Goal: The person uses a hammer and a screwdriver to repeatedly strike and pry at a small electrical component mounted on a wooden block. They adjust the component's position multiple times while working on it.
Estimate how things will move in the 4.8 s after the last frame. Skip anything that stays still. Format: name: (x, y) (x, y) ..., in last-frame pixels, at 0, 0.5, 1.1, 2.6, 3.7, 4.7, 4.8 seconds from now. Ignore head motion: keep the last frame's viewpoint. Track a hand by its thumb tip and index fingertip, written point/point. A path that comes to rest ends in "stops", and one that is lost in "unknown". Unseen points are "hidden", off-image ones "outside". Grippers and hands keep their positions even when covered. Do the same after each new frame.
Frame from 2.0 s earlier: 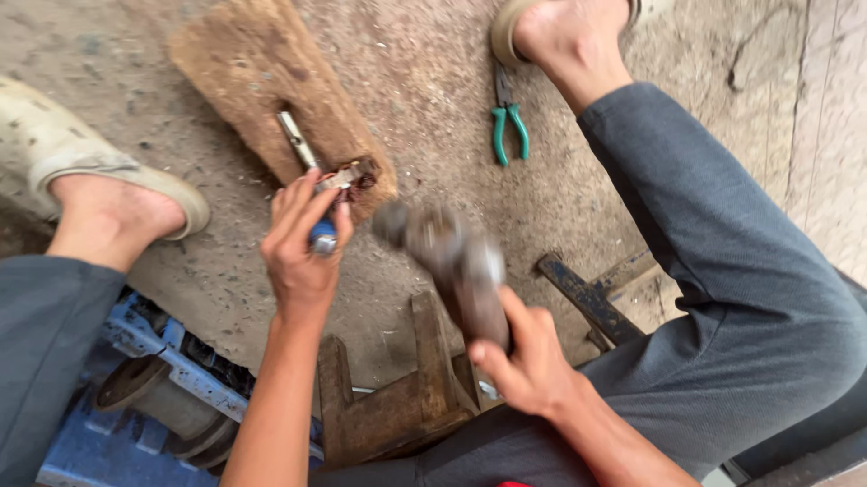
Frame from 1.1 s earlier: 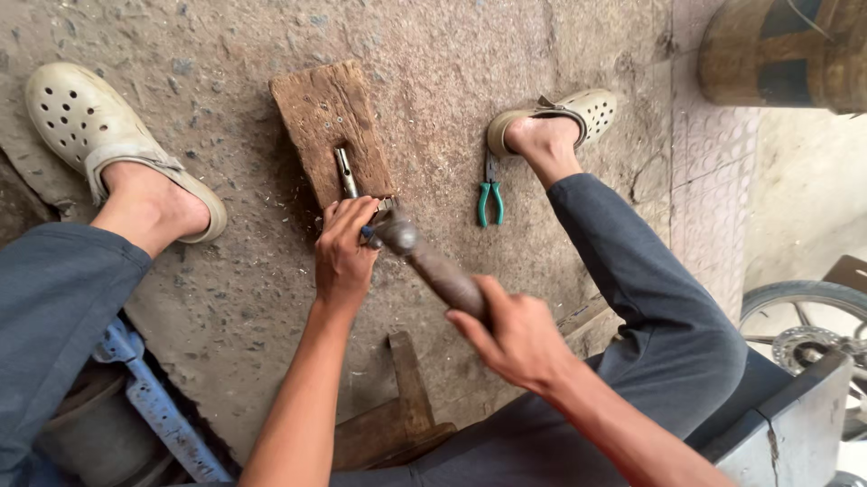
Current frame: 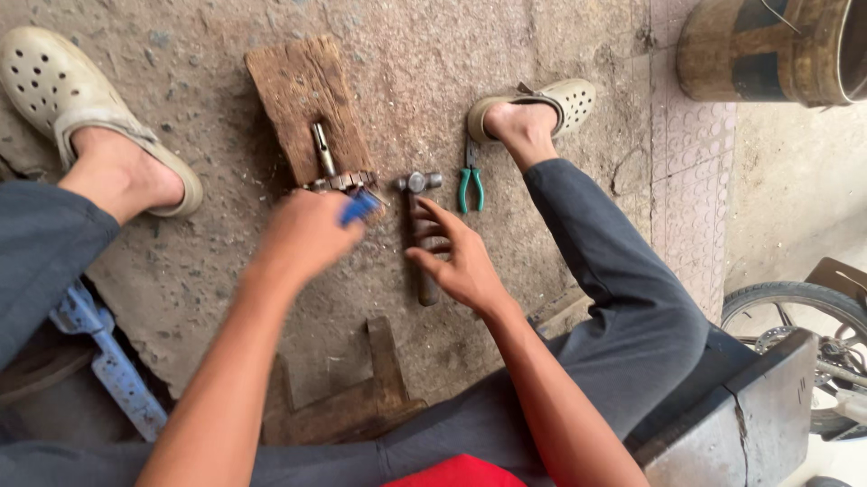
blue-handled flat chisel (screwdriver): (356, 208) (640, 310) (630, 336) (642, 327) (381, 216) (363, 223) (361, 222)
copper-wound motor stator on metal shaft: (339, 183) (345, 180) (343, 177) (350, 170) (360, 178) (368, 180) (367, 179)
left hand: (355, 231)/(348, 235) (324, 203)/(309, 167) (329, 181)/(318, 186) (321, 179)/(333, 142) (347, 189)/(345, 165) (346, 178)/(349, 163) (348, 176)/(350, 162)
right hand: (417, 257)/(423, 205) (653, 328)/(665, 319) (654, 352)/(659, 348) (675, 347)/(674, 342) (405, 243)/(400, 218) (362, 254)/(373, 217) (360, 252)/(369, 214)

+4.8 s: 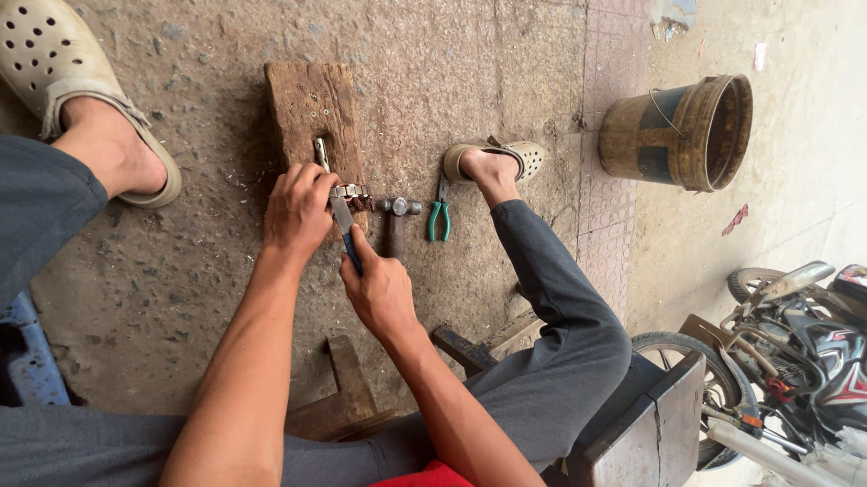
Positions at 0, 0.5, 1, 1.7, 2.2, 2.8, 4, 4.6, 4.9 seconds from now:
ball-peen hammer with wooden handle: (394, 241) (394, 241) (394, 241) (394, 241) (394, 241) (394, 241) (462, 186) (436, 241) (521, 200)
blue-handled flat chisel (screwdriver): (347, 227) (342, 200) hidden hidden hidden (349, 173) (339, 175) (355, 184) (362, 188)
copper-wound motor stator on metal shaft: (343, 196) (332, 195) (332, 184) (358, 189) (355, 196) (359, 176) (366, 173) stops
left hand: (328, 190)/(331, 177) (330, 209)/(332, 178) (356, 197)/(333, 198) (350, 181)/(332, 187) (350, 181)/(331, 194) (343, 187)/(324, 188) (337, 186)/(327, 186) (352, 203)/(347, 199) (350, 204)/(351, 191)
right hand: (344, 256)/(354, 222) (345, 207)/(358, 202) (343, 174)/(361, 163) (345, 148)/(349, 153) (335, 151)/(356, 157) (408, 130)/(382, 154) (477, 249)/(478, 255) (448, 285)/(468, 285) (489, 287)/(485, 295)

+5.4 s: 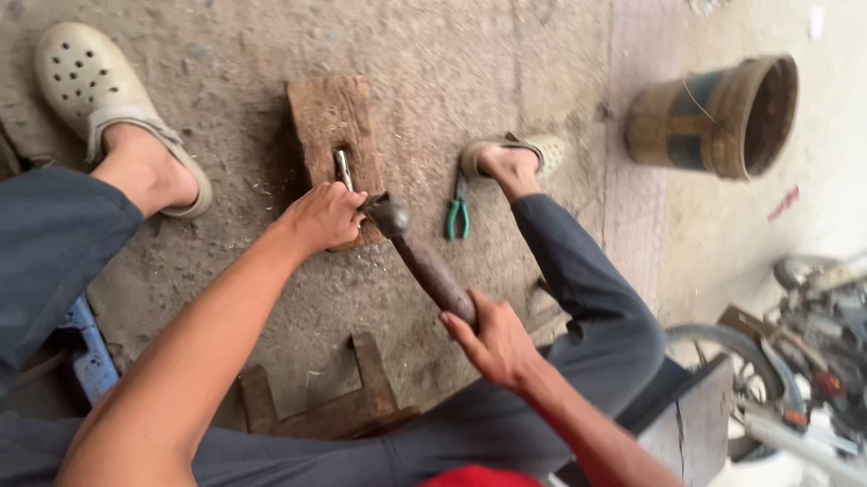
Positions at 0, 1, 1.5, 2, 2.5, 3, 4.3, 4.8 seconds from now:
ball-peen hammer with wooden handle: (429, 271) (529, 254) (424, 276) (435, 265) (467, 282) (418, 279) (622, 366) (625, 363)
blue-handled flat chisel (screwdriver): (371, 203) (372, 204) (367, 216) (362, 228) (365, 215) hidden (314, 140) (344, 176)
left hand: (355, 218)/(360, 198) (351, 219)/(363, 205) (354, 219)/(359, 207) (351, 210)/(355, 195) (345, 225)/(356, 203) (348, 223)/(361, 210) (336, 153)/(324, 148) (352, 191)/(336, 194)
right hand: (450, 315)/(464, 325) (496, 340)/(483, 343) (453, 328)/(461, 337) (456, 326)/(460, 334) (447, 344)/(458, 333) (438, 327)/(450, 347) (631, 392)/(592, 404) (633, 390)/(593, 401)

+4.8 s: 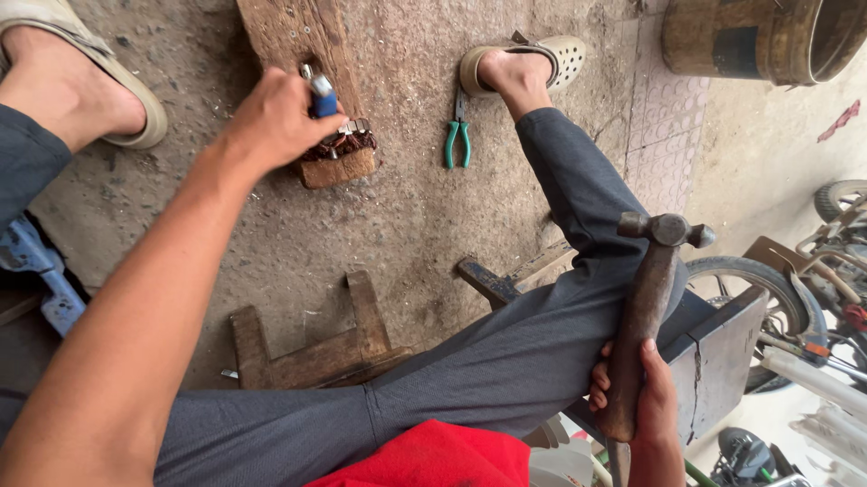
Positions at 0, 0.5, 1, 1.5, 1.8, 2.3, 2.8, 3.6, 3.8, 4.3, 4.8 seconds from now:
ball-peen hammer with wooden handle: (646, 314) (597, 289) (404, 248) (458, 203) (407, 221) (636, 290) (686, 297) (687, 288) (685, 290) (412, 268) (386, 227)
blue-handled flat chisel (screwdriver): (324, 100) (349, 154) (343, 145) (337, 135) (339, 161) (307, 112) (249, 65) (308, 140) (324, 172) (323, 165) (324, 151)
left hand: (334, 118)/(317, 123) (347, 141)/(342, 116) (344, 145)/(339, 113) (348, 149)/(342, 123) (344, 141)/(344, 122) (328, 119)/(326, 116) (282, 78)/(285, 84) (324, 144)/(325, 133) (333, 168)/(323, 132) (331, 161)/(327, 117) (345, 155)/(334, 114)
right hand: (652, 342)/(606, 352) (582, 349)/(569, 329) (419, 305)/(429, 293) (449, 300)/(451, 293) (423, 278)/(438, 265) (624, 334)/(623, 326) (679, 327)/(648, 324) (677, 320)/(647, 319) (666, 325)/(644, 324) (436, 334)/(454, 293) (393, 283)/(419, 276)

